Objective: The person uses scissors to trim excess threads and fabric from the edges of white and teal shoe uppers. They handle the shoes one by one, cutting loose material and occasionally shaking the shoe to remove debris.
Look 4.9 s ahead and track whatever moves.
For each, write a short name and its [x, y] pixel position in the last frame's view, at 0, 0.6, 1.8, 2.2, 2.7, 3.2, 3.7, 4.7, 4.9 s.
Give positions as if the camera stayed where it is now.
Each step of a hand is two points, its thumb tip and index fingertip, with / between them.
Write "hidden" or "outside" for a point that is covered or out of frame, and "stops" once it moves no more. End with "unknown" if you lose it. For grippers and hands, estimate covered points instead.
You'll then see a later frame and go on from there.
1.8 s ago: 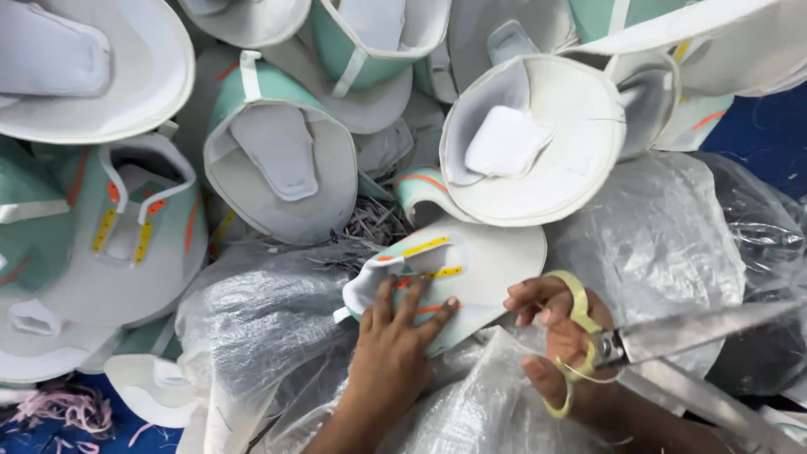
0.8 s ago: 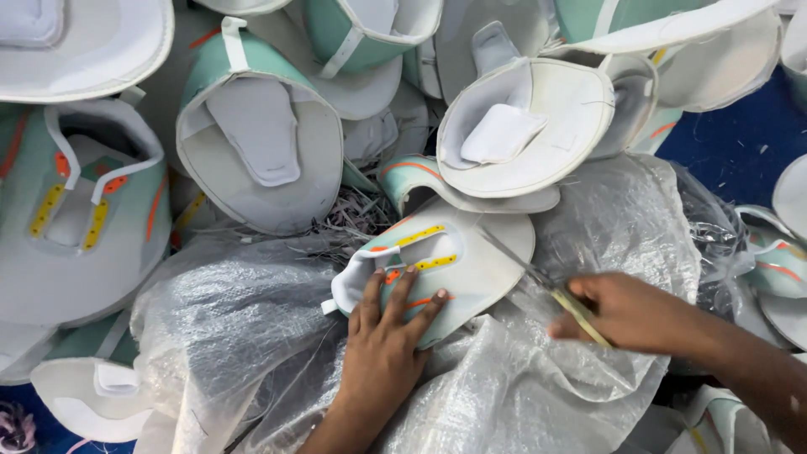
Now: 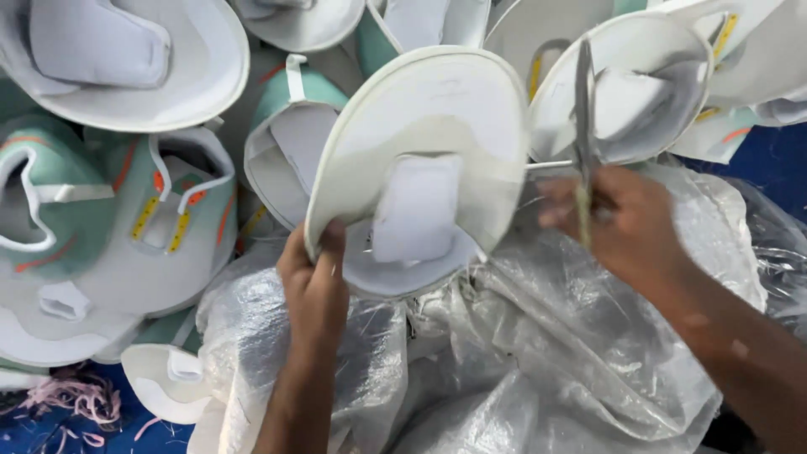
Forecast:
scissors with yellowish handles: [585, 149] [486, 136] [462, 259] [462, 258] [463, 254] [469, 256] [449, 262] [557, 230] [640, 226]
white and teal shoe upper: [416, 173] [417, 206] [419, 207] [420, 207] [418, 204] [423, 201] [417, 206] [443, 193] [493, 260]
white and teal shoe upper: [620, 88] [598, 88] stops
left hand: [335, 227]/[338, 213] [355, 180]/[352, 151] [403, 181]/[408, 163] [401, 180]/[408, 163] [386, 172]/[399, 154] [394, 186]/[382, 187] [392, 202]/[388, 200] [407, 199]/[406, 187] [459, 291]/[476, 256]
right hand: [545, 214]/[552, 192] [467, 188]/[472, 183] [496, 274]/[477, 308] [490, 272]/[474, 304] [499, 269]/[478, 306] [510, 273]/[484, 311] [481, 268]/[467, 306] [560, 280]/[542, 293] [606, 278]/[589, 283]

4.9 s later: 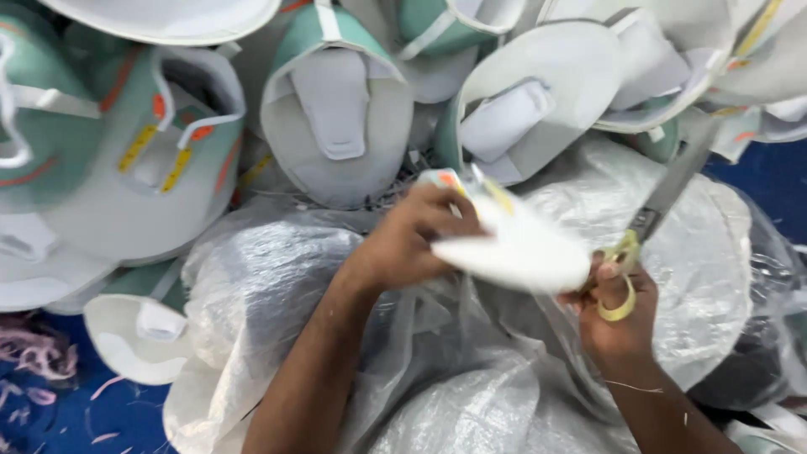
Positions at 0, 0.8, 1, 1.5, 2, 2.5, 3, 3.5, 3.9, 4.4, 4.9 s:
scissors with yellowish handles: [644, 223] [582, 326] [588, 329] [591, 325] [587, 322] [586, 307] [579, 325] [573, 315] [621, 273] [540, 141] [524, 156]
white and teal shoe upper: [504, 237] [495, 280] [494, 279] [494, 277] [490, 279] [492, 276] [494, 277] [495, 277] [491, 282] [423, 267] [385, 180]
left hand: [460, 266]/[483, 232] [478, 296]/[482, 284] [485, 293]/[489, 289] [488, 268]/[507, 254] [496, 280]/[508, 278] [504, 277]/[508, 272] [468, 284]/[471, 280] [487, 282]/[485, 270] [407, 179]/[394, 164] [365, 159]/[403, 189] [348, 174]/[365, 143]
right hand: [605, 270]/[582, 274] [597, 376]/[619, 340] [612, 377]/[629, 335] [618, 375]/[634, 332] [613, 371]/[628, 330] [623, 348]/[632, 317] [602, 374]/[625, 332] [612, 358]/[624, 329] [631, 317]/[663, 310] [535, 170]/[549, 183] [507, 214]/[513, 189]

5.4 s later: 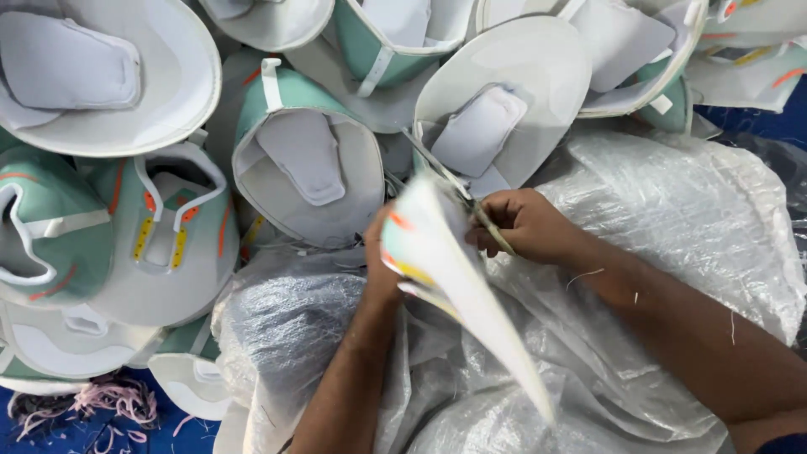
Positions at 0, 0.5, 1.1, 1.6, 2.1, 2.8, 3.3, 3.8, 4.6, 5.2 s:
scissors with yellowish handles: [464, 202] [505, 169] [470, 194] [456, 210] [459, 209] [456, 205] [454, 209] [446, 199] [475, 181] [446, 217]
white and teal shoe upper: [454, 284] [474, 301] [295, 238] [371, 253] [375, 238] [382, 255] [377, 261] [462, 301] [268, 289] [254, 289]
left hand: [415, 223]/[415, 207] [452, 248]/[457, 226] [417, 262]/[426, 246] [392, 293]/[403, 277] [384, 272]/[401, 255] [372, 262]/[394, 243] [381, 253]/[386, 225] [387, 211]/[365, 177] [414, 233]/[418, 220] [386, 288]/[396, 279]
right hand: [472, 239]/[473, 235] [485, 207]/[484, 199] [470, 256]/[481, 228] [471, 248]/[482, 234] [468, 254]/[485, 231] [465, 238]/[501, 226] [468, 247]/[480, 231] [457, 240]/[457, 236] [470, 231]/[477, 227] [456, 260]/[478, 250]

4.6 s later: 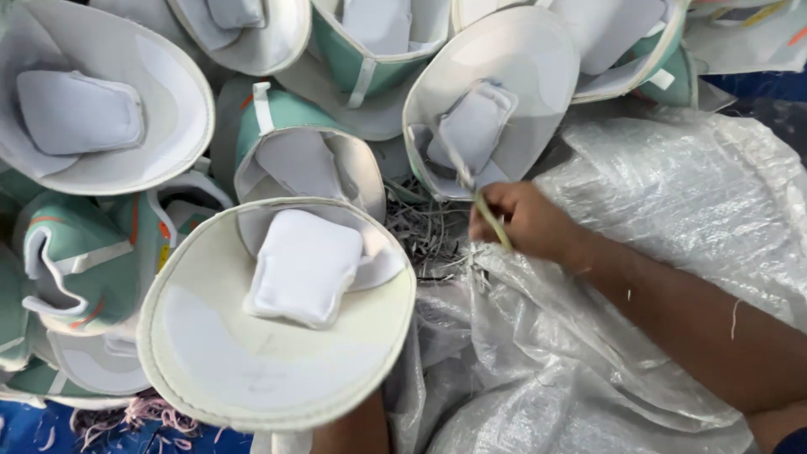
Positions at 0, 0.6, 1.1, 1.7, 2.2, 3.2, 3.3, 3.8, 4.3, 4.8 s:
scissors with yellowish handles: [469, 184] [444, 223] [448, 221] [450, 217] [453, 211] [455, 224] [457, 217] [445, 242] [455, 221] [458, 201]
white and teal shoe upper: [280, 311] [272, 310] [305, 286] [321, 258] [334, 263] [298, 251] [301, 262] [339, 337] [445, 333] [373, 308]
left hand: [417, 241]/[421, 227] [398, 296]/[408, 286] [394, 308]/[409, 301] [388, 317]/[409, 316] [391, 253]/[420, 265] [390, 254]/[412, 252] [388, 253]/[408, 248] [376, 235]/[378, 218] [364, 211]/[342, 194] [348, 205]/[338, 191]
right hand: [468, 235]/[477, 230] [457, 265]/[481, 252] [460, 257]/[485, 243] [463, 259]/[485, 241] [463, 254]/[483, 238] [464, 271]/[471, 253] [460, 256]/[484, 251] [460, 292]/[478, 256] [459, 264]/[474, 258] [461, 244]/[490, 221]

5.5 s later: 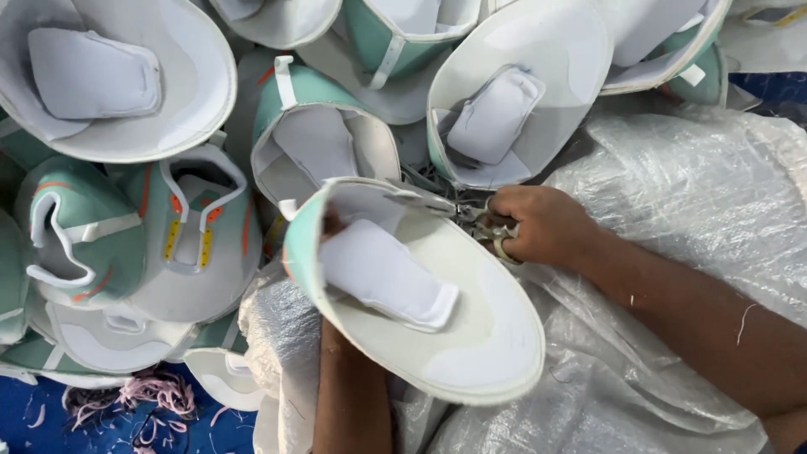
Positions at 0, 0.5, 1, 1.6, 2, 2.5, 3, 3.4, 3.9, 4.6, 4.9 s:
scissors with yellowish handles: [462, 211] [473, 195] [491, 169] [507, 202] [514, 204] [500, 179] [494, 184] [490, 195] [495, 190] [482, 197] [500, 181]
white and teal shoe upper: [414, 290] [301, 302] [369, 107] [427, 116] [456, 102] [348, 107] [380, 114] [390, 141] [395, 152] [332, 143] [349, 141]
left hand: [333, 199]/[351, 190] [331, 195]/[364, 192] [368, 194]/[382, 188] [432, 214]/[445, 242] [458, 224]/[433, 192] [338, 228]/[352, 197] [429, 228]/[411, 215] [425, 233]/[401, 220] [452, 237]/[422, 224] [365, 259]/[352, 228] [393, 245]/[381, 224]
right hand: [495, 240]/[498, 220] [476, 234]/[495, 221] [483, 215]/[486, 208] [482, 215]/[479, 196] [486, 202]/[483, 182] [483, 238]/[505, 180] [510, 202]/[526, 191] [477, 251]/[507, 181] [483, 219]/[518, 197] [469, 246]/[502, 192] [490, 209]/[522, 200]

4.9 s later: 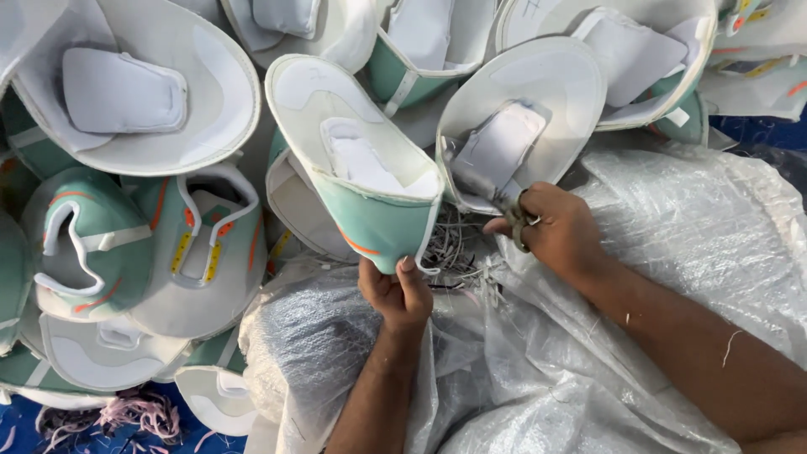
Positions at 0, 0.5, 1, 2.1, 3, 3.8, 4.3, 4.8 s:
scissors with yellowish handles: [504, 204] [573, 140] [552, 144] [569, 179] [613, 137] [509, 186] [484, 223] [479, 231]
white and teal shoe upper: [359, 161] [409, 136] [354, 133] [528, 281] [157, 86] stops
white and teal shoe upper: [521, 124] [521, 124] [521, 124] [521, 124] [520, 134] [452, 152] [427, 146] [430, 172]
left hand: [403, 258]/[391, 238] [447, 250]/[450, 222] [402, 260]/[374, 238] [361, 232]/[417, 230] [431, 223]/[434, 217] [456, 240]/[447, 205] [410, 216]/[415, 211] [418, 235]/[409, 228]
right hand: [494, 230]/[525, 223] [536, 177]/[536, 177] [520, 188]/[522, 187] [553, 209]/[516, 201] [555, 160]/[601, 136] [498, 230]/[498, 216] [483, 265]/[487, 268] [507, 276]/[460, 262]

